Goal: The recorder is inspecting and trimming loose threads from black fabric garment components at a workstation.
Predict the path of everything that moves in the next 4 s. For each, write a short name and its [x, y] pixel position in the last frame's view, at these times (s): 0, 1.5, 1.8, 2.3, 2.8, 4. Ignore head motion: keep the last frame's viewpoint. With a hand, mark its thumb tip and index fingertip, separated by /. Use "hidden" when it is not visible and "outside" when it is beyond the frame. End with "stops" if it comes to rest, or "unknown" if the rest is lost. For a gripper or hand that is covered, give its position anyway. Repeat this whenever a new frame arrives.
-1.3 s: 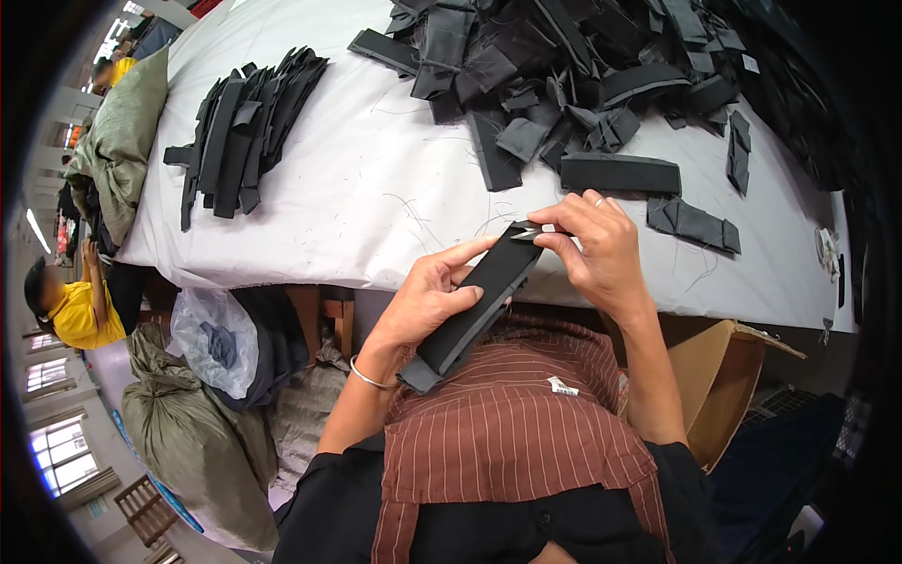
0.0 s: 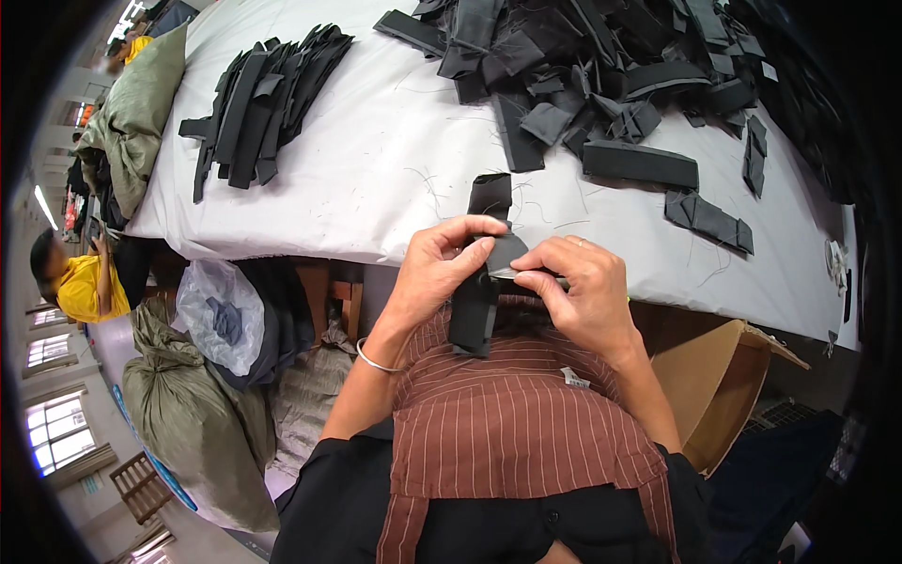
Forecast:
black fabric strap: [486, 264] [507, 255] [507, 253] [512, 249] [489, 236] [560, 229]
thread snips with yellow-green ribbon: [524, 275] [535, 248] [536, 244] [535, 241] [543, 205] [596, 209]
left hand: [490, 245]/[500, 235] [502, 266]/[514, 210] [502, 263]/[514, 208] [504, 257]/[517, 206] [459, 198]/[468, 208] [573, 234]/[559, 184]
right hand: [524, 278]/[529, 267] [530, 247]/[534, 241] [534, 246]/[540, 239] [533, 241]/[536, 232] [534, 210]/[540, 203] [590, 215]/[595, 198]

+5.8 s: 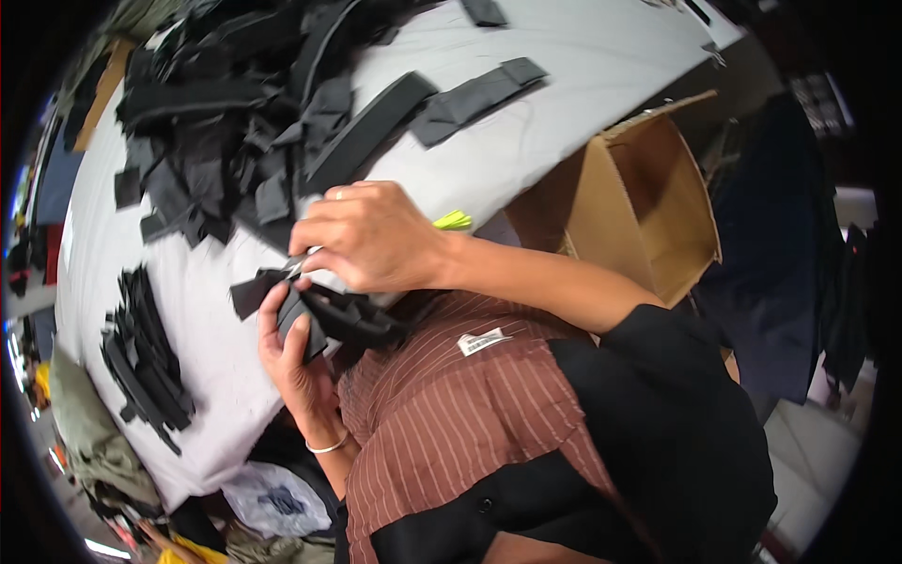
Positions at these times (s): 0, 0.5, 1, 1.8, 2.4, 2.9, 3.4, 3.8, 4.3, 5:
black fabric strap: [307, 310] [371, 326] [345, 371] [345, 363] [332, 357] [338, 344] [320, 344] [323, 326] [320, 337] [306, 313]
thread snips with yellow-green ribbon: [307, 262] [285, 198] [306, 330] [348, 335] [347, 321] [347, 303] [345, 304] [351, 267] [321, 291] [353, 277]
left hand: [301, 317]/[284, 283] [367, 329]/[377, 327] [350, 365]/[344, 345] [334, 355]/[346, 341] [305, 349]/[326, 355] [315, 337]/[334, 350] [286, 342]/[298, 334] [285, 339]/[299, 331] [291, 339]/[311, 345] [319, 331]/[298, 335]
right hand: [310, 265]/[315, 249] [280, 206]/[281, 190] [306, 354]/[280, 333] [337, 352]/[329, 346] [352, 343]/[322, 329] [352, 310]/[339, 303] [334, 319]/[341, 310] [353, 275]/[335, 266] [323, 296]/[310, 289] [349, 292]/[340, 280]

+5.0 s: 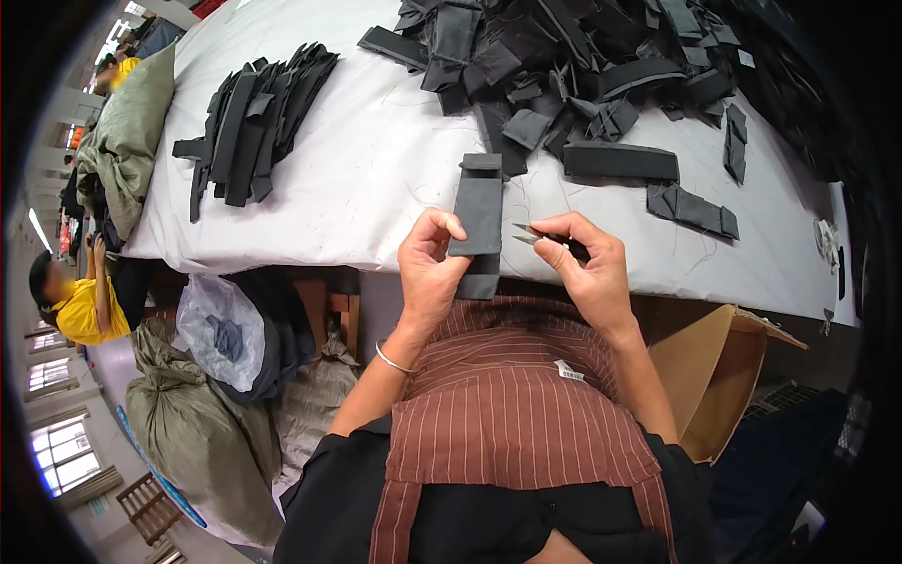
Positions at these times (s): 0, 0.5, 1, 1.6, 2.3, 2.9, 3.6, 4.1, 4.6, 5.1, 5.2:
black fabric strap: [479, 226] [489, 222] [495, 233] [521, 225] [463, 212] [504, 259] [500, 200] [484, 188] [498, 204] [438, 254] [419, 196]
thread snips with yellow-green ribbon: [550, 240] [535, 252] [525, 264] [571, 220] [510, 234] [526, 227] [574, 241] [570, 247] [540, 223] [345, 114] [457, 120]
left hand: [470, 248]/[458, 235] [486, 247]/[473, 240] [493, 257]/[482, 250] [514, 256]/[511, 247] [454, 245]/[432, 225] [514, 285]/[517, 266] [490, 217]/[494, 204] [506, 221]/[491, 204] [506, 257]/[499, 243] [436, 254]/[419, 221] [428, 240]/[415, 213]
right hand: [537, 246]/[536, 232] [526, 258]/[533, 246] [517, 269]/[529, 257] [546, 233]/[539, 199] [488, 259]/[493, 246] [494, 242]/[496, 232] [542, 247]/[537, 242] [546, 251]/[535, 256] [505, 239]/[498, 199] [389, 128]/[303, 21] [448, 142]/[401, 54]

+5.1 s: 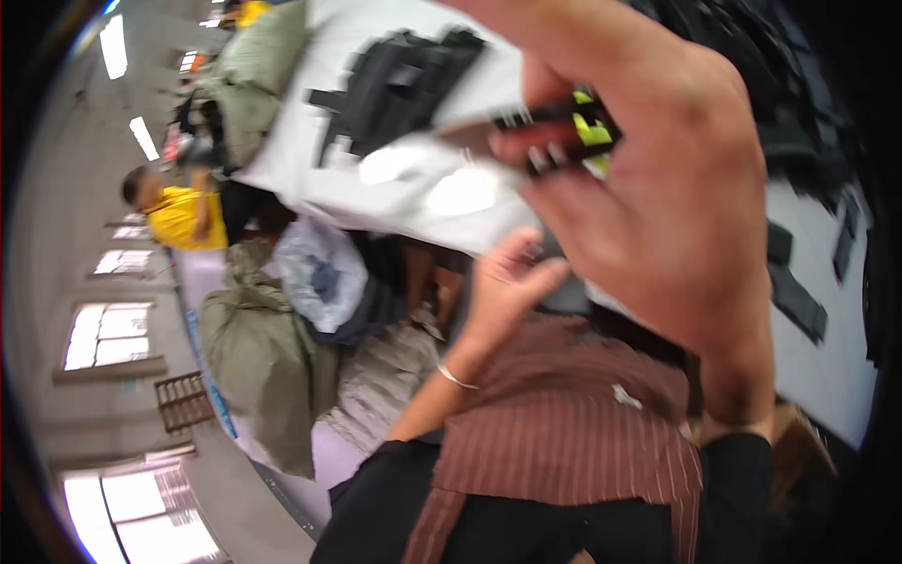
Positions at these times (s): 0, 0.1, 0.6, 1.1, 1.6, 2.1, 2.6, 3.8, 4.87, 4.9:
black fabric strap: [561, 275] [557, 215] [597, 237] [610, 249] [613, 247] [614, 249] [616, 248] [571, 200] [598, 263] [597, 263]
thread snips with yellow-green ribbon: [528, 138] [617, 167] [642, 266] [653, 261] [654, 261] [646, 263] [627, 261] [631, 259] [645, 253] [644, 250]
left hand: [559, 274]/[552, 240] [554, 259]/[549, 229] [588, 268]/[590, 246] [602, 274]/[605, 251] [604, 270]/[605, 248] [603, 277]/[607, 256] [605, 278]/[608, 256] [559, 238]/[562, 211] [589, 291]/[576, 282] [589, 290]/[576, 281]
right hand: [561, 160]/[503, 35] [604, 183]/[581, 89] [632, 273]/[639, 254] [643, 266]/[652, 256] [648, 267]/[658, 255] [638, 265]/[649, 258] [623, 262]/[630, 248] [618, 264]/[617, 244] [614, 256]/[616, 244] [617, 255]/[622, 241]

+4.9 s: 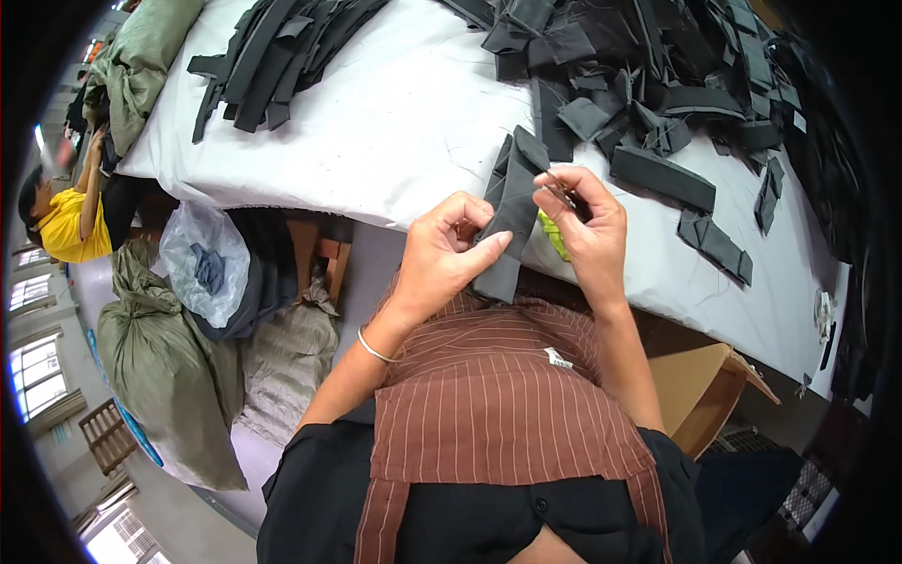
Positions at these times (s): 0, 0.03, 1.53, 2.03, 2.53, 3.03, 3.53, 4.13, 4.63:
black fabric strap: [510, 211] [509, 211] [489, 204] [490, 208] [490, 199] [502, 203] [500, 204] [481, 213] [493, 211]
thread snips with yellow-green ribbon: [567, 197] [566, 194] [574, 220] [553, 240] [558, 225] [554, 230] [548, 234] [547, 236] [602, 230]
left hand: [502, 243]/[486, 234] [502, 241]/[486, 233] [508, 212]/[484, 174] [504, 207]/[485, 177] [517, 212]/[479, 167] [520, 217]/[487, 194] [515, 215]/[487, 196] [482, 215]/[476, 187] [502, 225]/[495, 195]
right hand: [530, 202]/[532, 189] [534, 200]/[538, 185] [552, 224]/[560, 203] [542, 246]/[548, 231] [551, 231]/[557, 218] [553, 237]/[562, 228] [552, 239]/[560, 234] [536, 248]/[543, 226] [565, 218]/[575, 229]

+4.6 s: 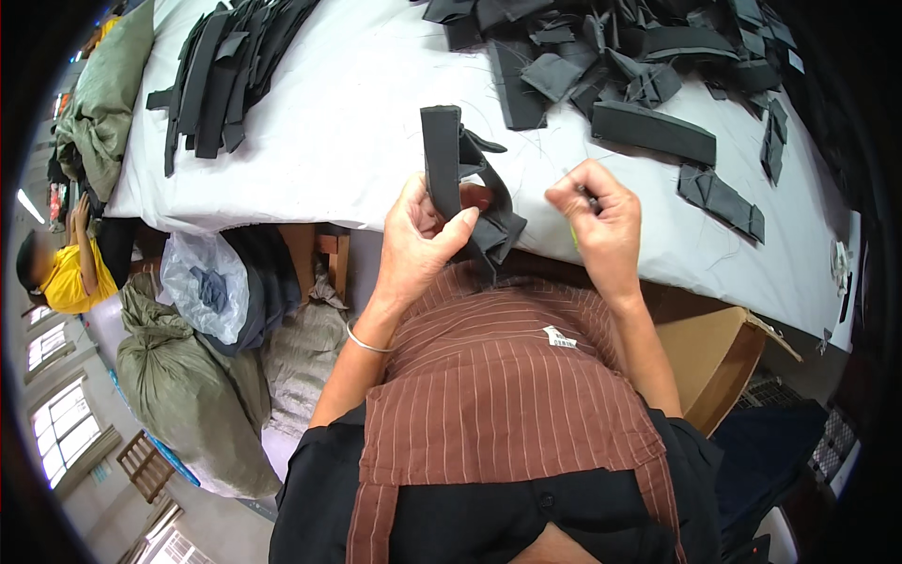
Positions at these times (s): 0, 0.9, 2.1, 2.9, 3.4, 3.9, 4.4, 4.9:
thread snips with yellow-green ribbon: [588, 199] [524, 230] [518, 222] [505, 220] stops
right hand: [543, 191]/[556, 201] [528, 242]/[532, 226] [531, 231]/[527, 219] [517, 229]/[523, 230] [518, 231]/[522, 230] [517, 230]/[522, 231] [515, 229]/[521, 232] [513, 224]/[517, 219]

